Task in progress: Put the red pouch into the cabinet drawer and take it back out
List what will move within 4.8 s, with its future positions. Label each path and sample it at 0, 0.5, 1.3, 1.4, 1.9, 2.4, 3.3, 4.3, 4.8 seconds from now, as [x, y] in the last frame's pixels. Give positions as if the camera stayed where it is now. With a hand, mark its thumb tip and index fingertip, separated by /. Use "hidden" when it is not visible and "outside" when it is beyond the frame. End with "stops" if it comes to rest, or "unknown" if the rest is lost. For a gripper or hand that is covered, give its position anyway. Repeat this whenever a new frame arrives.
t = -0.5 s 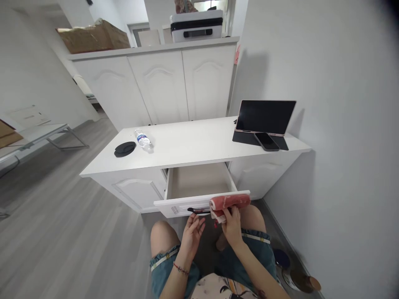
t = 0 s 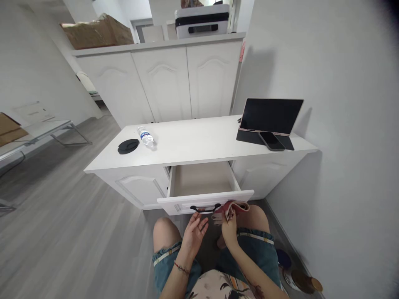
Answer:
red and cream cloth pouch: [231, 208] [206, 217] [179, 211] [181, 209] [205, 207] [229, 204] [241, 197] [230, 214] [228, 230]
white drawer with black handle: [204, 194] [204, 194] [204, 194] [204, 194] [204, 191] [204, 192] [203, 182] [200, 171] [200, 172]
left hand: [199, 219]/[197, 214] [185, 226]/[183, 224] [184, 232]/[184, 234] [188, 231]/[187, 231] [195, 215]/[195, 212] [203, 209]/[200, 211] [200, 190]/[197, 193] [199, 173]/[195, 178] [203, 223]/[200, 220]
right hand: [223, 211]/[227, 205] [203, 214]/[204, 211] [190, 205]/[184, 204] [196, 204]/[188, 200] [221, 204]/[216, 197] [245, 204]/[244, 197] [254, 199]/[252, 194] [234, 211]/[232, 210] [231, 228]/[228, 229]

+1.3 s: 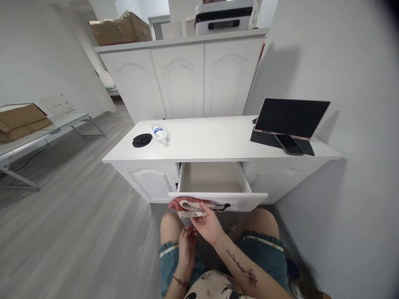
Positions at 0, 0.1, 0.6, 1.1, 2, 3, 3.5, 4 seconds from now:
red and cream cloth pouch: [189, 206] [191, 205] [215, 205] [239, 205] [253, 199] [240, 215] [237, 230] [227, 245]
white drawer with black handle: [216, 192] [216, 192] [215, 189] [215, 190] [213, 180] [210, 169] stops
left hand: [192, 227]/[191, 229] [196, 226]/[194, 226] [204, 211]/[203, 209] [212, 207]/[209, 209] [210, 188]/[207, 191] [209, 171]/[205, 176] [210, 220]/[207, 218] unknown
right hand: [200, 202]/[195, 200] [206, 201]/[198, 197] [232, 203]/[227, 196] [256, 207]/[256, 199] [266, 203]/[265, 197] [244, 212]/[242, 210] [240, 228]/[237, 229] [230, 244]/[227, 244]

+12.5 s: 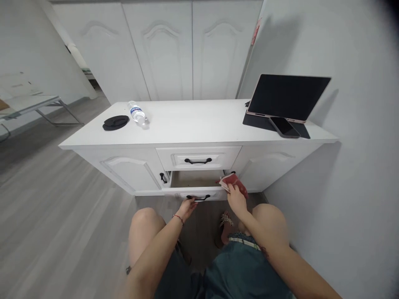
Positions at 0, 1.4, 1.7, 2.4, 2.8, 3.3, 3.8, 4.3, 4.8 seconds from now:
red and cream cloth pouch: [233, 183] [181, 192] [196, 193] [221, 194] [222, 197] [204, 201] [177, 203] [178, 198] [195, 196]
right hand: [229, 192]/[227, 186] [178, 204]/[176, 202] [193, 203]/[190, 199] [218, 203]/[212, 194] [215, 200]/[215, 195] [203, 200]/[205, 199] [185, 201]/[186, 197] [188, 199]/[187, 194] [206, 196]/[206, 191]

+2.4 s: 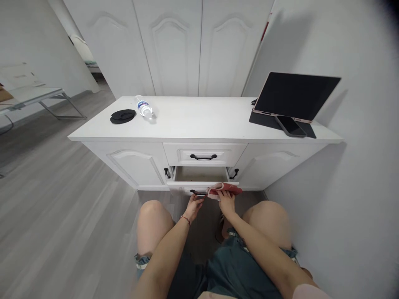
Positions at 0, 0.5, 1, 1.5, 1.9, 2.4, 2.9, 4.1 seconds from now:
red and cream cloth pouch: [224, 190] [225, 193] [207, 196] [180, 197] [182, 192] [199, 191] [222, 189] hidden
right hand: [221, 198]/[216, 190] [218, 196]/[218, 191] [206, 195]/[208, 195] [189, 196]/[190, 192] [192, 193]/[192, 188] [210, 191]/[210, 187] [231, 191]/[233, 187] unknown

